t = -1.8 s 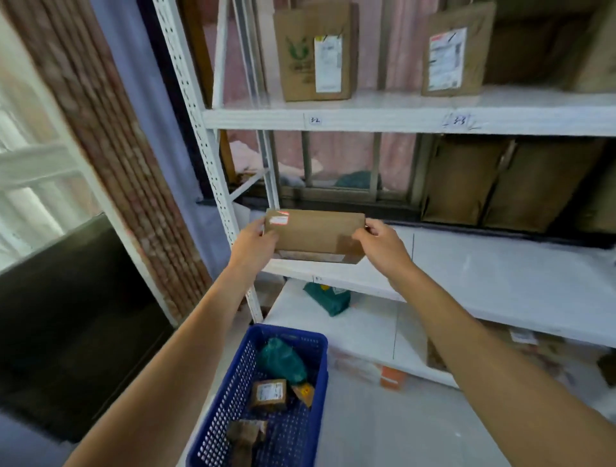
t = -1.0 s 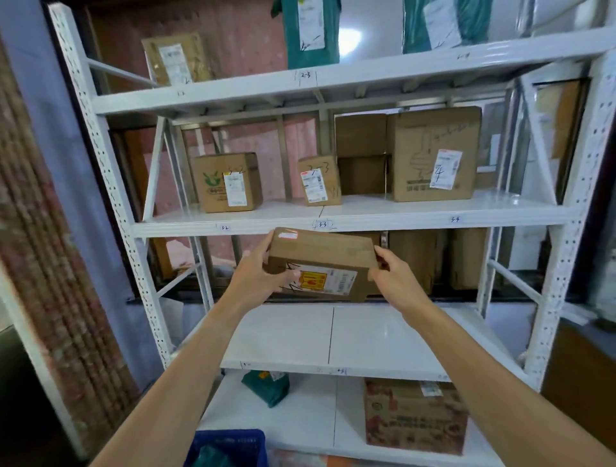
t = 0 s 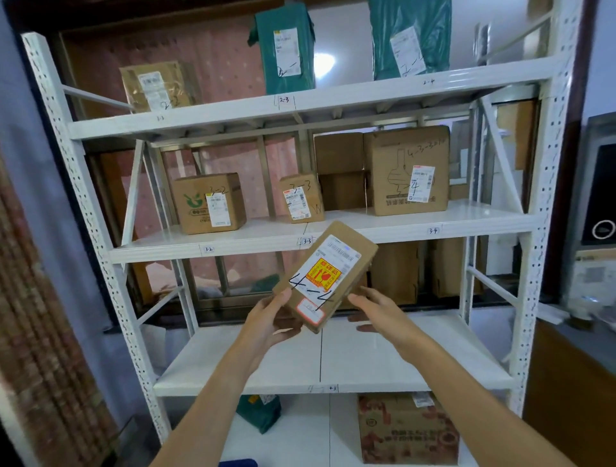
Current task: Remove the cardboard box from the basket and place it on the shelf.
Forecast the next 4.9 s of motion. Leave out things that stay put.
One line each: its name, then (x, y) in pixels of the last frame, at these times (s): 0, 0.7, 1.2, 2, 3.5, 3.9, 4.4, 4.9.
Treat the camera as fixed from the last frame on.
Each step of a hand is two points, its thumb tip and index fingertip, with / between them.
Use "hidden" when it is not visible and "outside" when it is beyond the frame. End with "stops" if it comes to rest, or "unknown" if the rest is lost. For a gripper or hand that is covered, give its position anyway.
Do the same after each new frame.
tall cardboard box with yellow sticker, marked 4-4: (325, 274) (365, 297) (432, 322) (405, 328) stops
left hand: (290, 293)/(290, 296) (346, 327)/(341, 309) (418, 341)/(419, 327) (405, 351)/(400, 335) outside outside outside outside
right hand: (350, 294)/(351, 289) (376, 313)/(383, 301) (442, 333)/(444, 324) (418, 348)/(418, 332) outside outside outside outside

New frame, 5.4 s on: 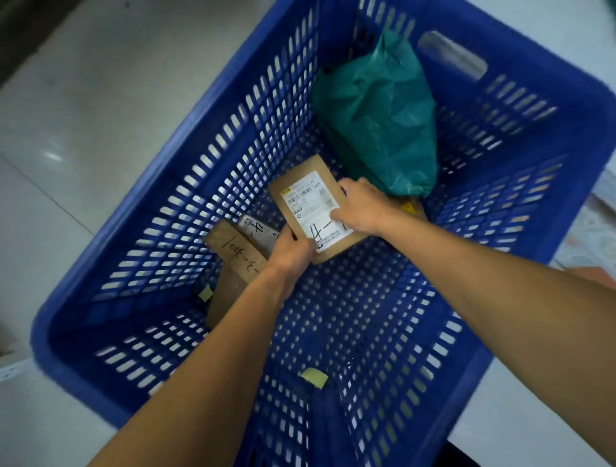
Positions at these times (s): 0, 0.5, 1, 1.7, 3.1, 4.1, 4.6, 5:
cardboard box with white label, marked 4-4: (317, 208) outside hidden hidden hidden hidden hidden hidden

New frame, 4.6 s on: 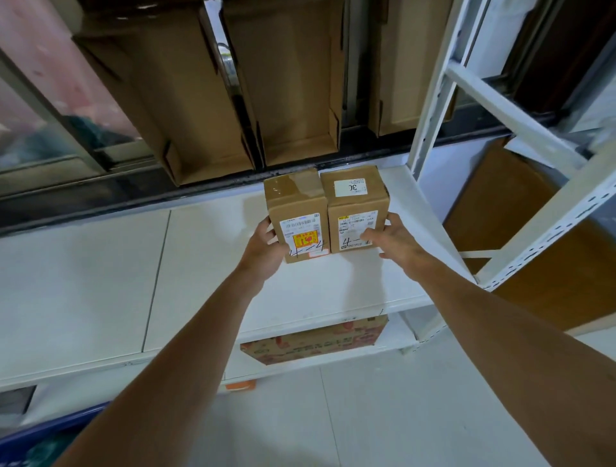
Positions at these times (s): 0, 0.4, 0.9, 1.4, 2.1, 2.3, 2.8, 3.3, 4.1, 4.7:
cardboard box with white label, marked 4-4: (355, 209) (350, 214) (347, 224) stops
left hand: (296, 246)/(284, 218) (290, 250)/(273, 222) (253, 316)/(246, 287) outside unknown
right hand: (359, 233)/(372, 218) (356, 240)/(377, 225) (363, 289)/(388, 269) outside outside outside outside outside outside outside

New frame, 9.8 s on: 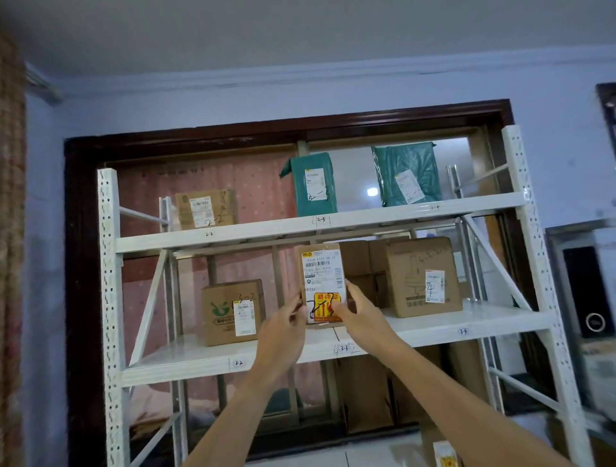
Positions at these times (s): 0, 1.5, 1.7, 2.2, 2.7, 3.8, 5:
slim cardboard box with yellow sticker, marked 2-3: (322, 284) (322, 182) (320, 193) (318, 200) (321, 201) hidden hidden
left hand: (307, 304)/(309, 288) (318, 192)/(317, 195) (314, 203)/(312, 205) (314, 212)/(310, 212) (317, 203)/(314, 193) (163, 408)/(160, 397) outside
right hand: (331, 298)/(336, 277) (330, 188)/(332, 185) (323, 199)/(330, 199) (320, 212)/(326, 206) (332, 204)/(340, 193) (208, 405)/(212, 387) outside

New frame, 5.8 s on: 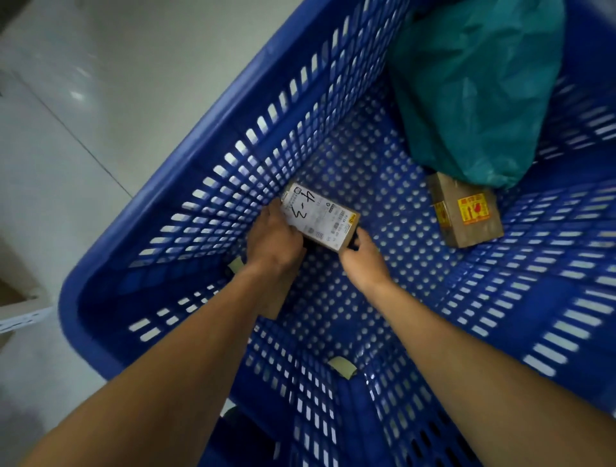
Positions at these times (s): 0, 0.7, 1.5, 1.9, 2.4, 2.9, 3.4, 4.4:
small cardboard box with white label, marked 4-3: (321, 217) outside hidden hidden hidden hidden hidden hidden
left hand: (290, 224)/(286, 201) (550, 143)/(459, 106) unknown
right hand: (338, 244)/(345, 225) outside unknown

